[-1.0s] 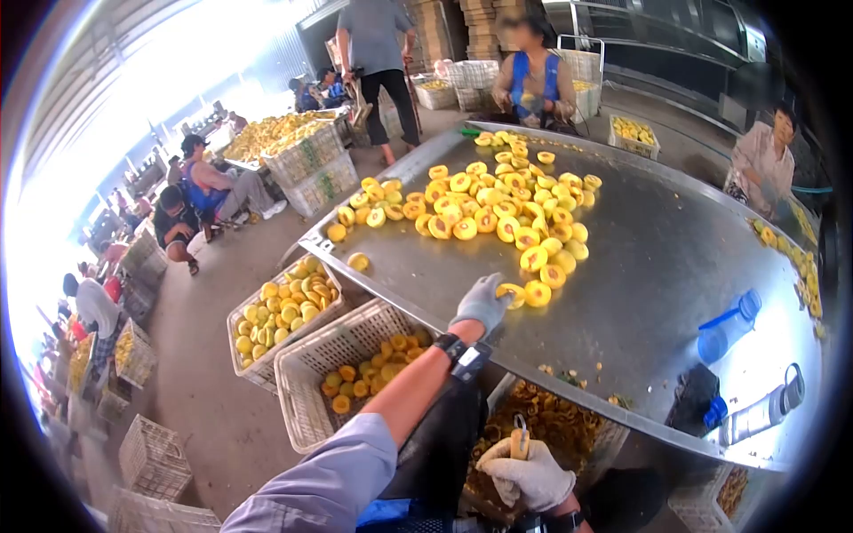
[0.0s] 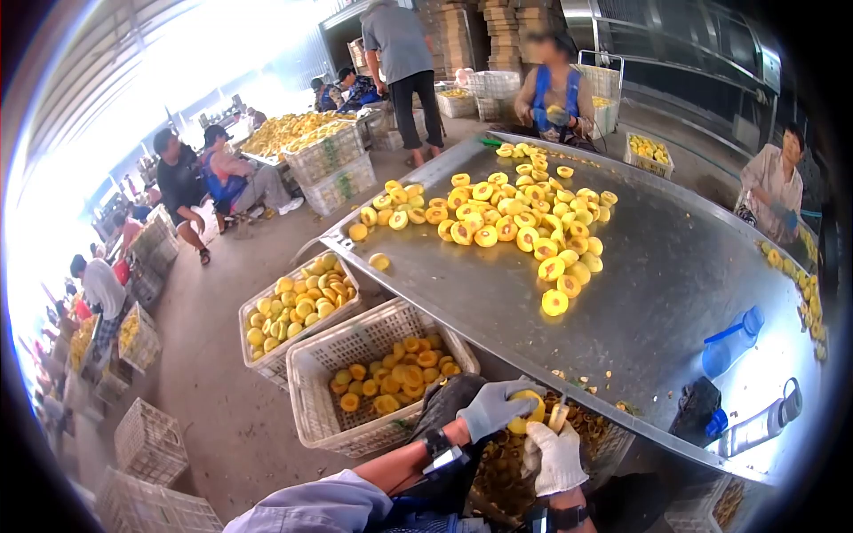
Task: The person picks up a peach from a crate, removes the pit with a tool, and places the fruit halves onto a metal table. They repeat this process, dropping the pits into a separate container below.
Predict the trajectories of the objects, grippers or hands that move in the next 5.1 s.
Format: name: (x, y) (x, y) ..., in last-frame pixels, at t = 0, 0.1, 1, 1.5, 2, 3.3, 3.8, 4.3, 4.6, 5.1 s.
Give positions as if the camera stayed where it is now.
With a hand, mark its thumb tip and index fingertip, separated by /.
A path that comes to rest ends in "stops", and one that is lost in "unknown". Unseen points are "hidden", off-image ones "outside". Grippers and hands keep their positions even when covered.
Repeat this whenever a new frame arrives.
wooden-handled pitting tool: (558, 416) (551, 416) (553, 419) (552, 419) (551, 419) (552, 417) (562, 417) (561, 414) (545, 419) (524, 433)
left hand: (532, 404)/(537, 389) (531, 411)/(538, 398) (529, 425)/(538, 398) (531, 425)/(538, 401) (529, 425)/(538, 402) (528, 426)/(537, 399) (532, 433)/(536, 388) (528, 438)/(536, 388) (520, 415)/(524, 375) (527, 428)/(532, 383)
right hand: (532, 425)/(536, 425) (524, 428)/(528, 427) (528, 421)/(533, 422) (527, 420)/(531, 425) (528, 421)/(530, 426) (524, 425)/(529, 424) (538, 417)/(536, 419) (539, 417)/(534, 426) (522, 430)/(527, 430) (513, 442)/(517, 443)

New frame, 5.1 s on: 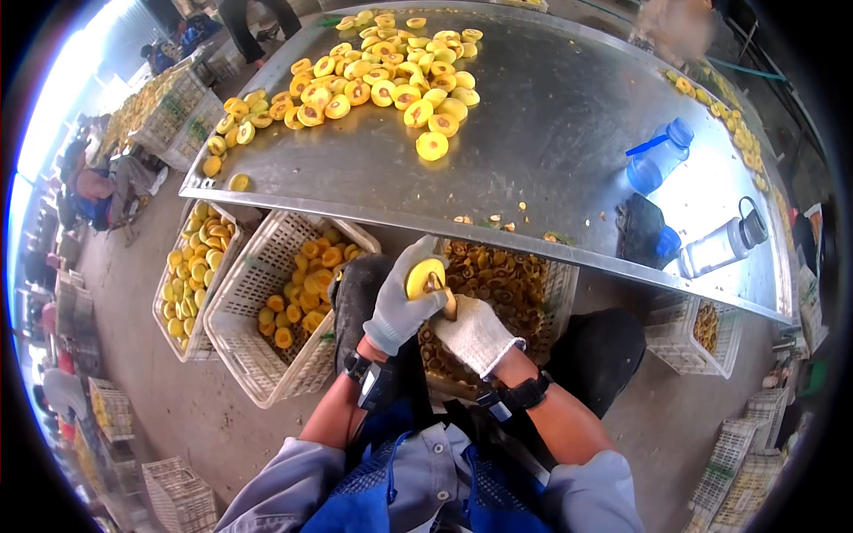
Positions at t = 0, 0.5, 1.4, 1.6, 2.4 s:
yellow peach half: (425, 280) (430, 294) (406, 328) (396, 331) (431, 340)
wooden-handled pitting tool: (446, 301) (446, 324) (426, 358) (418, 361) hidden
left hand: (443, 296)/(428, 240) (441, 306)/(443, 269) (414, 328)/(423, 307) (404, 337)/(415, 320) (430, 324)/(440, 318)
right hand: (439, 317)/(443, 315) (437, 350)/(442, 349) (417, 383)/(425, 407) (406, 389)/(417, 406) (422, 401)/(439, 400)

